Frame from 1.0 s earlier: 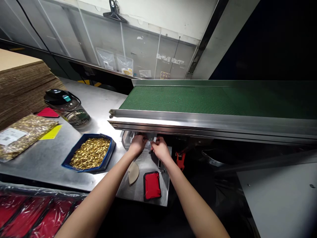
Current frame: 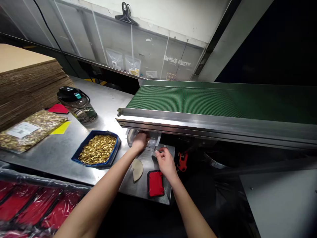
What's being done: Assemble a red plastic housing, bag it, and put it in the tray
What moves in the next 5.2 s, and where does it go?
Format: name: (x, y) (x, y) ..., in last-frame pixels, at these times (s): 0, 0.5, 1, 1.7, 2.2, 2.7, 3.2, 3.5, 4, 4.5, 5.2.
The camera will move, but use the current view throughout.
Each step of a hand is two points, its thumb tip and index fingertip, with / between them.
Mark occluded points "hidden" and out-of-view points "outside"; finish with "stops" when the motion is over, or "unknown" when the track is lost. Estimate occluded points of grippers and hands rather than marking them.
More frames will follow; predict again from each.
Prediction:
red plastic housing with black rim: (156, 184) (156, 184) (156, 184) (156, 184) (156, 184) (156, 184) (156, 184) (156, 184) (164, 182) (171, 216) (165, 204)
clear plastic bag: (151, 141) (152, 142) (152, 143) (148, 168) (163, 183) (176, 192) (164, 191) (148, 229) (143, 219) (159, 192) (158, 190)
left hand: (150, 139)/(147, 138) (150, 138)/(148, 137) (151, 138)/(150, 138) (145, 160)/(146, 155) (157, 172)/(153, 165) (167, 194)/(168, 198) (155, 197)/(154, 198) (143, 229)/(137, 227) (135, 205)/(129, 220) (159, 201)/(157, 208) (156, 197)/(155, 194)
right hand: (157, 151)/(158, 151) (158, 145)/(157, 141) (157, 145)/(158, 141) (153, 164)/(149, 166) (172, 190)/(170, 193) (179, 194)/(185, 203) (175, 201)/(174, 203) (163, 225)/(163, 211) (167, 189)/(166, 188) (177, 225)/(181, 234) (169, 213)/(170, 215)

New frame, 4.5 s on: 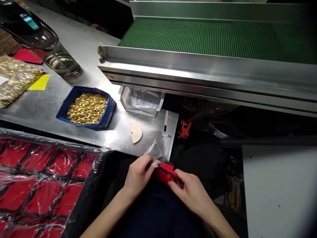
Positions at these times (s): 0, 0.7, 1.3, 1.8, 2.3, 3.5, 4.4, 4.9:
red plastic housing with black rim: (166, 173) (161, 164) (156, 155) (155, 160) (158, 180) (150, 201) (156, 185) (169, 189)
clear plastic bag: (155, 155) (154, 153) (157, 150) (154, 161) (157, 177) (150, 203) (157, 187) (171, 192)
left hand: (155, 162)/(152, 168) (152, 159)/(151, 156) (155, 163)/(156, 166) (137, 154)/(135, 156) (154, 172)/(162, 164) (153, 171)/(161, 178) (155, 190)/(156, 172) (161, 166)/(166, 173)
right hand: (171, 181)/(175, 188) (165, 172)/(165, 173) (156, 163)/(158, 167) (168, 177)/(163, 178) (159, 169)/(160, 172) (162, 185)/(158, 183) (170, 198)/(170, 196) (174, 177)/(175, 180)

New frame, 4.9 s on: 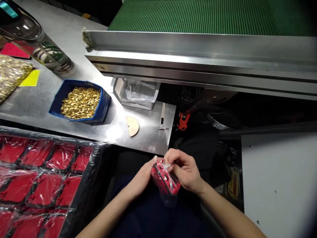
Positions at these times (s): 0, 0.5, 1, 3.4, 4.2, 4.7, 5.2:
red plastic housing with black rim: (165, 178) (167, 182) (155, 171) outside outside outside outside
clear plastic bag: (166, 180) (168, 182) (155, 169) outside outside outside outside
left hand: (157, 157)/(162, 163) (158, 187)/(168, 173) (150, 156)/(159, 160) outside outside outside outside
right hand: (167, 166)/(169, 169) (158, 163)/(160, 165) (159, 174)/(157, 178) (148, 160)/(144, 153) (153, 149)/(151, 148) (151, 146)/(149, 145) (152, 144)/(150, 143)

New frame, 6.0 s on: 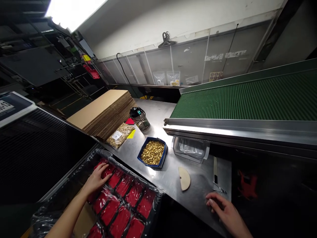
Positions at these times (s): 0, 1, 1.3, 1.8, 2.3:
small brass insert: hidden hidden hidden (155, 148) (229, 210)
left hand: (110, 173)/(109, 166) (160, 151)/(158, 151) (159, 150)/(156, 151) (159, 149)/(156, 148) (234, 214)/(223, 207)
right hand: (209, 200)/(205, 199) (210, 200)/(206, 200) (212, 201)/(208, 201) (213, 200)/(209, 200) (236, 214)/(223, 203)

